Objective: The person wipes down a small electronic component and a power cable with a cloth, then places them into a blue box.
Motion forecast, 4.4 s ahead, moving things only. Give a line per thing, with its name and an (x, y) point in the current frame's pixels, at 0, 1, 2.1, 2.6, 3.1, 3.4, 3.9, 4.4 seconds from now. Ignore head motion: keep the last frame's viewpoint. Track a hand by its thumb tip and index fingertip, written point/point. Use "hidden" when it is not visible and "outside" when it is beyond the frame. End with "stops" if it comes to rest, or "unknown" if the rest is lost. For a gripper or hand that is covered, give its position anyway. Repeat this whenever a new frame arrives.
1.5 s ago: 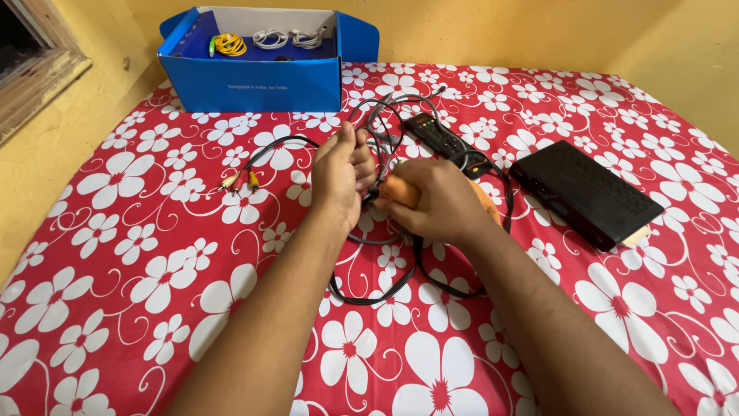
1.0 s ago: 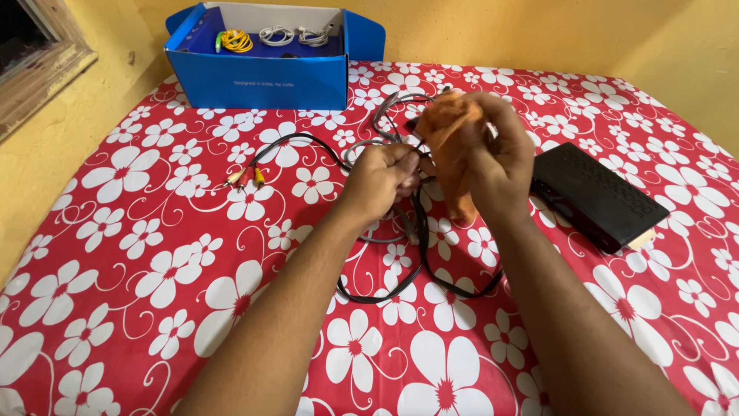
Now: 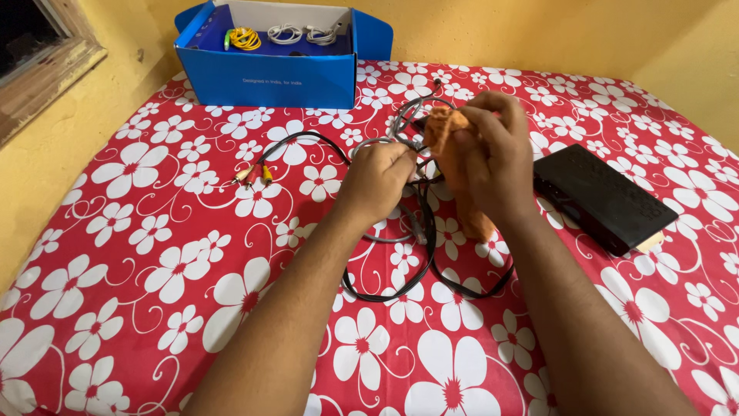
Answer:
orange cloth: (453, 156) (425, 164) (437, 153) (433, 145) (509, 169) (512, 169) (459, 199) (520, 174)
black USB power cable: (420, 164) (415, 173) (418, 169) (416, 165) (413, 162) (412, 159) (386, 124) (337, 124)
left hand: (411, 151)/(404, 175) (407, 159)/(397, 181) (402, 150)/(411, 171) (406, 149)/(396, 175) (403, 150)/(400, 175) (400, 147)/(398, 173) (349, 116)/(350, 141) (283, 102)/(289, 107)
right hand: (465, 132)/(463, 112) (427, 174)/(421, 146) (441, 157)/(438, 131) (435, 158)/(432, 131) (430, 164)/(427, 141) (430, 157)/(430, 136) (451, 145)/(451, 128) (428, 172)/(430, 163)

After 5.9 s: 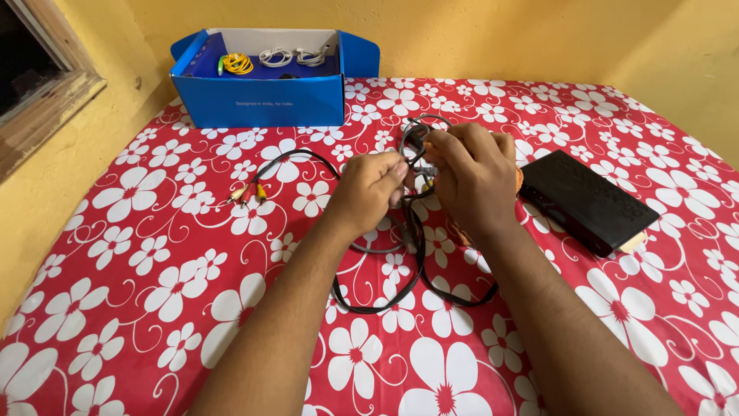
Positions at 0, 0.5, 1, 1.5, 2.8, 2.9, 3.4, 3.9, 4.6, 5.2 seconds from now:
orange cloth: (434, 156) (439, 202) (434, 175) (430, 174) (408, 191) (409, 190) (426, 181) (412, 185) stops
black USB power cable: (413, 164) (392, 161) (397, 169) (398, 167) (380, 191) (380, 190) (370, 162) stops
left hand: (403, 162)/(402, 188) (380, 144)/(369, 171) (386, 149)/(378, 170) (390, 147)/(383, 173) (382, 138)/(383, 163) (382, 140)/(388, 162) (387, 140)/(373, 177) (387, 144)/(373, 177) stops
right hand: (433, 152)/(431, 138) (429, 161)/(425, 138) (403, 182)/(405, 162) (404, 178)/(411, 165) (418, 186)/(412, 174) (410, 178)/(407, 151) (434, 160)/(429, 141) (423, 166)/(415, 146) (419, 168)/(413, 148) (416, 166)/(412, 148)

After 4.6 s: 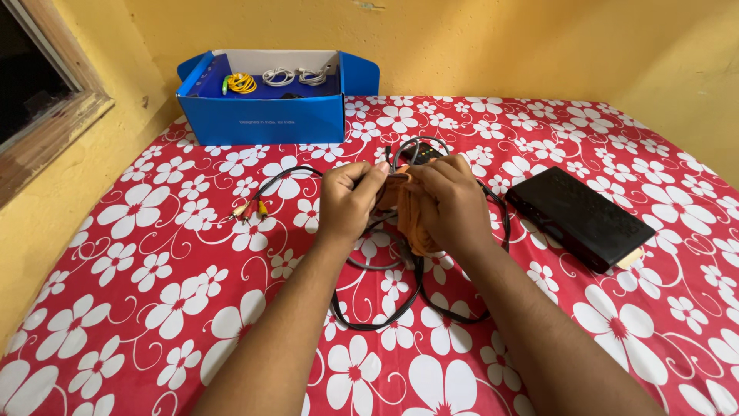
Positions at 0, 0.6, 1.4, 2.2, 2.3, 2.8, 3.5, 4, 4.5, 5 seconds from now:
orange cloth: (406, 208) (408, 209) (404, 216) (400, 217) (400, 217) (405, 211) (416, 164) (390, 183) (391, 194) (392, 203)
black USB power cable: (364, 180) (365, 180) (373, 184) (379, 182) (370, 176) (374, 182) (372, 173) (367, 181) (373, 211) (327, 157)
left hand: (385, 166)/(376, 197) (382, 168)/(372, 196) (390, 173)/(376, 198) (362, 163)/(356, 193) (341, 156)/(337, 187) (368, 162)/(362, 187) (363, 158)/(361, 185) (386, 174)/(386, 188) (381, 172)/(381, 189) (285, 150)/(295, 168)
right hand: (417, 188)/(410, 169) (413, 186)/(410, 170) (406, 193)/(402, 174) (399, 196)/(399, 176) (399, 196)/(398, 174) (408, 193)/(407, 174) (433, 169)/(443, 140) (408, 198)/(397, 167) (407, 197)/(399, 169) (407, 198)/(400, 178)

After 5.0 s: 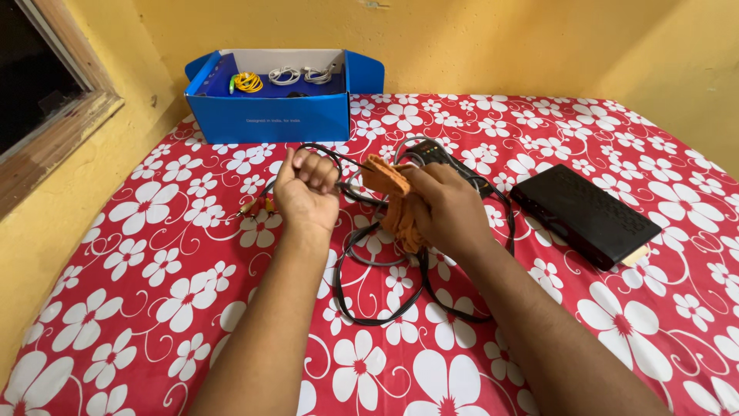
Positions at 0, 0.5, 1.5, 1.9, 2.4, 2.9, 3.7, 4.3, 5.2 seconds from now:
orange cloth: (395, 200) (385, 204) (386, 209) (380, 215) (393, 190) (415, 184) (425, 177) (437, 161) (404, 219)
black USB power cable: (330, 155) (337, 163) (339, 173) (345, 168) (372, 162) (391, 173) (398, 198) (374, 164) (353, 148)
left hand: (289, 148)/(299, 166) (296, 144)/(303, 152) (301, 154)/(314, 156) (309, 144)/(327, 147) (372, 160)/(370, 169) (390, 171)/(389, 185) (395, 171)/(397, 190) (385, 163)/(378, 160) (316, 129)/(336, 158)
right hand: (410, 195)/(403, 175) (398, 212)/(394, 190) (403, 208)/(406, 194) (392, 219)/(405, 210) (408, 201)/(395, 172) (437, 177)/(427, 153) (450, 172)/(440, 145) (470, 156)/(469, 132) (412, 223)/(411, 203)

